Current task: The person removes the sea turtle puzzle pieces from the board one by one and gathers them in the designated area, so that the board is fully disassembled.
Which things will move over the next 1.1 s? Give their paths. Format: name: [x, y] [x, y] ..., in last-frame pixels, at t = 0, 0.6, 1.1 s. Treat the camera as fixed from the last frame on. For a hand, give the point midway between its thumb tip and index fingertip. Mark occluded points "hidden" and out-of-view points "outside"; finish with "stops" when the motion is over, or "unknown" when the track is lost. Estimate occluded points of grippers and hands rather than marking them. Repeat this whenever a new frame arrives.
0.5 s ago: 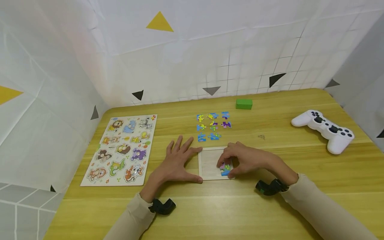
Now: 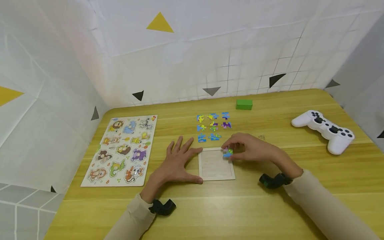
blue and green jigsaw puzzle piece: [227, 153] [230, 140] [229, 139]
right hand: [230, 155] [232, 142] [230, 139]

